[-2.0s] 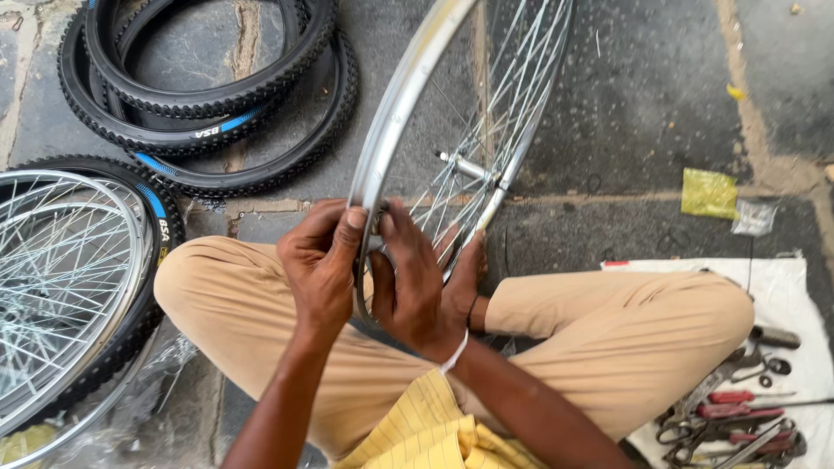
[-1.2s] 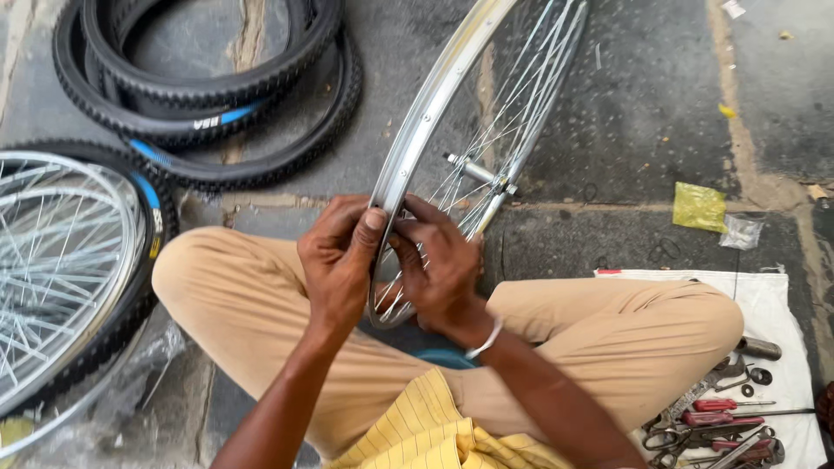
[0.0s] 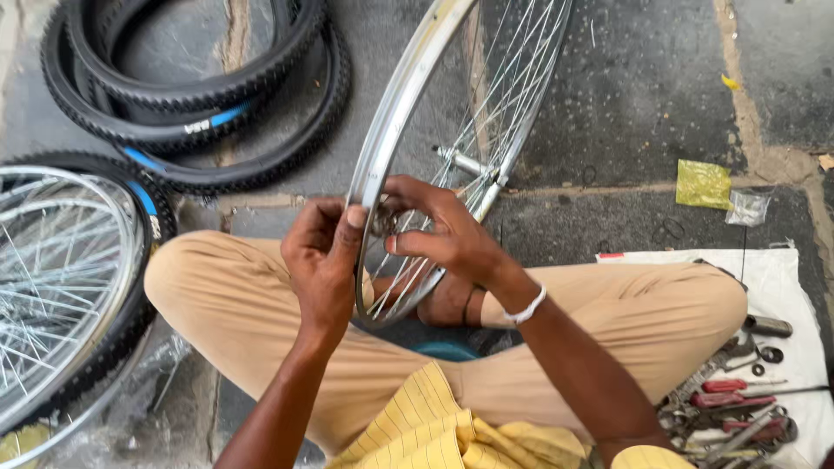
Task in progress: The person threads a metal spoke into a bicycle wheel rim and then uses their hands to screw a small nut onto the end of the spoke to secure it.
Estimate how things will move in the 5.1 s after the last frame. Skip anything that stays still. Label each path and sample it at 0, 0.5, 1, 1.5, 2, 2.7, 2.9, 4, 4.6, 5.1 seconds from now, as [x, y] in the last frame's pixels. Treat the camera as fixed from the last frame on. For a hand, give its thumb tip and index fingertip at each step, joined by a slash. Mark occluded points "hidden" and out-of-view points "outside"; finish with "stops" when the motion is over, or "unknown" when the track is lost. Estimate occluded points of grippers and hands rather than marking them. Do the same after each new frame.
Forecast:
silver spoked bicycle wheel without tire: [461, 156] [467, 151] [470, 144] [460, 142] [454, 148] [452, 148] [453, 147] [457, 152] [443, 167] [463, 161]
small metal spoke wrench: [383, 219] [387, 225] [390, 222] [393, 220] [395, 217] [402, 198] [400, 194] [396, 215] [413, 203] hidden
left hand: [354, 212]/[356, 219] [363, 210]/[367, 219] [364, 239]/[369, 217] [392, 181]/[396, 199] [372, 214]/[370, 214] [374, 194]/[376, 192] [370, 198]/[383, 188] [370, 206]/[377, 215] [356, 168]/[358, 203] [364, 199]/[366, 204]
right hand: [388, 244]/[367, 197] [385, 235]/[400, 205] [406, 228]/[417, 200] [441, 212]/[445, 198] [406, 241]/[373, 192] [388, 207]/[409, 203] [384, 205]/[404, 192] [394, 241]/[383, 206] [403, 222]/[421, 199] [381, 230]/[377, 191]

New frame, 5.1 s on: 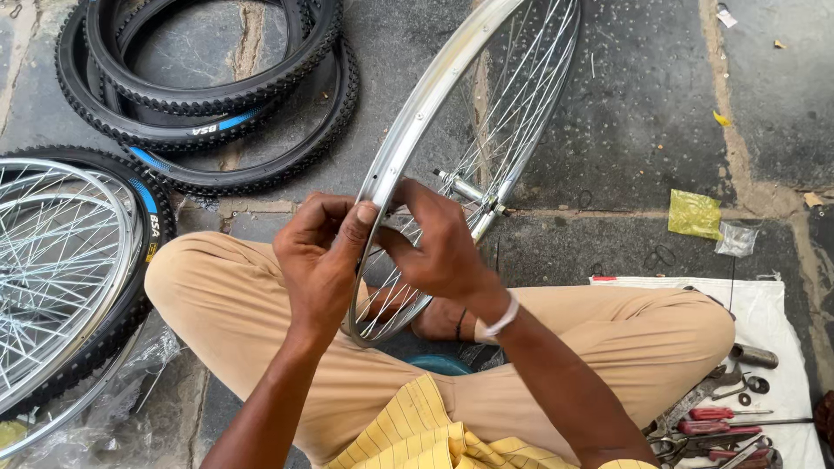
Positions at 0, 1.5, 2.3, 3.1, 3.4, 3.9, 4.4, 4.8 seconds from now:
small metal spoke wrench: hidden [391, 233] hidden hidden [383, 228] [380, 219] [392, 222] [434, 228]
left hand: [366, 208]/[368, 213] [372, 224]/[374, 224] [390, 235]/[392, 217] [388, 211]/[387, 228] [358, 217]/[360, 221] [355, 218]/[353, 220] [367, 215]/[366, 208] [412, 244]/[387, 200]
right hand: [379, 239]/[379, 201] [389, 237]/[403, 212] [420, 247]/[418, 201] [421, 229]/[441, 199] [388, 255]/[363, 194] [373, 251]/[356, 206] [384, 222]/[398, 198] [402, 226]/[420, 198]

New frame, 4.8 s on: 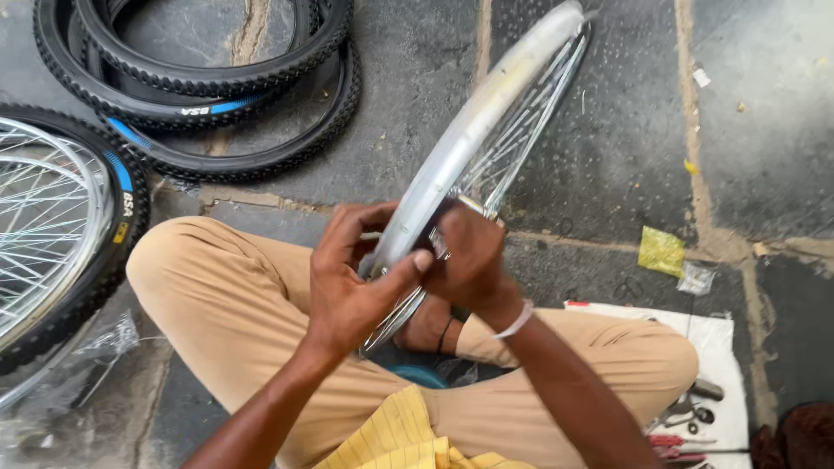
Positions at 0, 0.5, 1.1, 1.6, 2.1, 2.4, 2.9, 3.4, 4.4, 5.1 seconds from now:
small metal spoke wrench: [438, 242] [452, 238] [460, 236] [417, 239] hidden hidden hidden hidden [446, 253] [426, 249]
left hand: [421, 256]/[397, 211] [440, 260]/[419, 228] [433, 250]/[418, 211] [412, 267]/[391, 231] [426, 269]/[418, 223] [432, 255]/[419, 232] [455, 272]/[450, 219] [454, 273]/[452, 211] [430, 276]/[398, 231] [411, 277]/[387, 234]
right hand: [406, 238]/[426, 212] [430, 245]/[426, 201] [461, 250]/[479, 231] [425, 259]/[393, 215] [412, 265]/[436, 236] [436, 237]/[447, 209] [464, 245]/[486, 201] [448, 269]/[479, 236] [419, 254]/[447, 233] [434, 271]/[432, 233]

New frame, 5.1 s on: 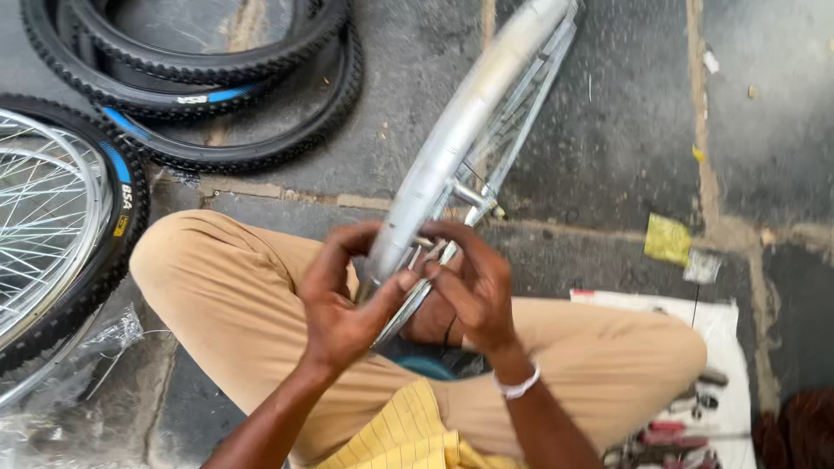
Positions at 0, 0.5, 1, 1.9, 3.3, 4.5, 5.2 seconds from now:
silver spoked bicycle wheel without tire: [467, 182] [465, 187] [469, 184] [455, 191] [455, 197] [461, 196] [462, 204]
small metal spoke wrench: [424, 245] [407, 251] hidden hidden hidden [405, 251] [412, 253]
left hand: [411, 273]/[386, 229] [399, 268]/[381, 232] [423, 270]/[400, 225] [423, 273]/[391, 220] [406, 278]/[376, 236] [395, 280]/[370, 235] [408, 282]/[402, 244]
right hand: [431, 267]/[429, 229] [392, 249]/[413, 227] [417, 253]/[424, 218] [441, 264]/[428, 208] [392, 262]/[377, 226] [413, 272]/[411, 231] [404, 274]/[418, 248]

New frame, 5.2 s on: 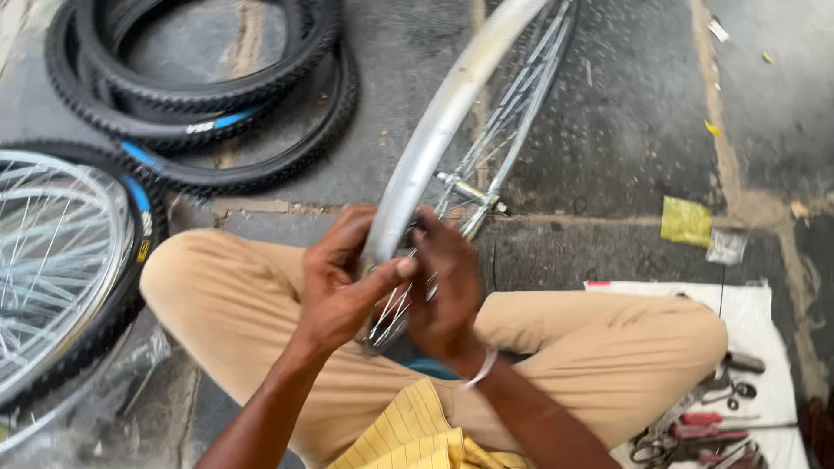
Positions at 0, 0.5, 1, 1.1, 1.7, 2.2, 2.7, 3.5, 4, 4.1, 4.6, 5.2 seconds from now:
silver spoked bicycle wheel without tire: [463, 180] [462, 167] [456, 160] [455, 157] [465, 165] [462, 170] [447, 186] [448, 182] [446, 178] [447, 181] [447, 174] [441, 179]
small metal spoke wrench: [413, 234] hidden hidden hidden [451, 236] [435, 247] [433, 225] [384, 240] [392, 229] [392, 242] hidden hidden
left hand: [411, 266]/[403, 226] [434, 259]/[409, 205] [433, 259]/[417, 216] [432, 257]/[413, 213] [428, 268]/[406, 223] [415, 267]/[373, 217] [422, 228]/[399, 181] [377, 268]/[361, 243] [384, 258]/[362, 224] [394, 266]/[386, 226] [414, 255]/[399, 212] [419, 213]/[403, 167]
right hand: [407, 257]/[419, 229] [424, 242]/[453, 211] [434, 242]/[431, 193] [434, 234]/[435, 193] [431, 234]/[442, 207] [404, 252]/[427, 214] [437, 242]/[444, 222] [377, 261]/[367, 231] [375, 237]/[399, 212] [384, 269]/[405, 237] [393, 268]/[416, 238] [422, 241]/[414, 219]

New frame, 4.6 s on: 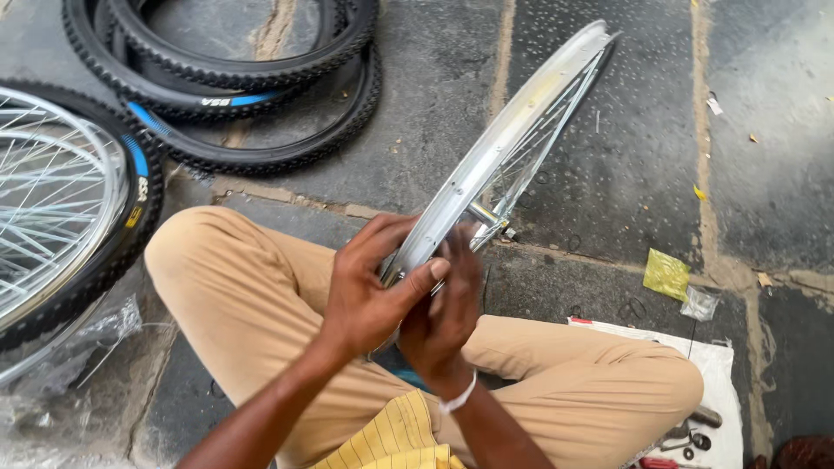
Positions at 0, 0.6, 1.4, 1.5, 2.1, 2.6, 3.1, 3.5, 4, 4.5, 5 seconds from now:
silver spoked bicycle wheel without tire: [487, 195] [475, 199] [479, 204] [480, 202] [473, 199] [486, 210] [486, 198] [477, 197] [471, 202] [459, 214] [476, 195]
small metal spoke wrench: hidden hidden [391, 232] [389, 224] [432, 248] [453, 272] [426, 248] hidden hidden hidden hidden
left hand: [445, 267]/[434, 223] [454, 228]/[443, 182] [385, 259]/[365, 233] [385, 254]/[375, 227] [414, 271]/[394, 224] [449, 271]/[434, 213] [418, 280]/[399, 240] [403, 272]/[393, 235] [443, 244]/[430, 210] [415, 280]/[395, 248] [440, 277]/[436, 227]
right hand: [420, 277]/[448, 251] [444, 254]/[441, 233] [388, 250]/[402, 221] [388, 251]/[409, 255] [403, 240]/[418, 214] [437, 262]/[445, 245] [428, 271]/[426, 228] [399, 245]/[417, 229] [443, 250]/[446, 233] [417, 276]/[402, 229] [422, 277]/[447, 246]

